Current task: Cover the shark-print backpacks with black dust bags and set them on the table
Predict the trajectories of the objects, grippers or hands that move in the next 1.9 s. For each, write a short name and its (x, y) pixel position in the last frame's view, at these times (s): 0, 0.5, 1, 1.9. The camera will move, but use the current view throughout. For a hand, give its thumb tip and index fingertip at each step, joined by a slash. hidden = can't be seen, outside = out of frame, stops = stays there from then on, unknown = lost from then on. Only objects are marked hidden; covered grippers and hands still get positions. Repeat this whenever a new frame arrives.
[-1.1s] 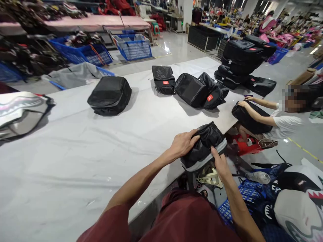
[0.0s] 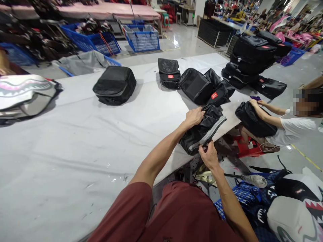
black dust bag with backpack inside: (203, 130) (204, 130) (202, 132) (239, 178)
left hand: (204, 111)/(201, 113) (206, 115)/(203, 115) (199, 112)/(197, 115) (244, 180)/(258, 163)
right hand: (201, 146)/(204, 138) (211, 140)/(218, 133) (209, 156)/(210, 165) (262, 188)/(259, 180)

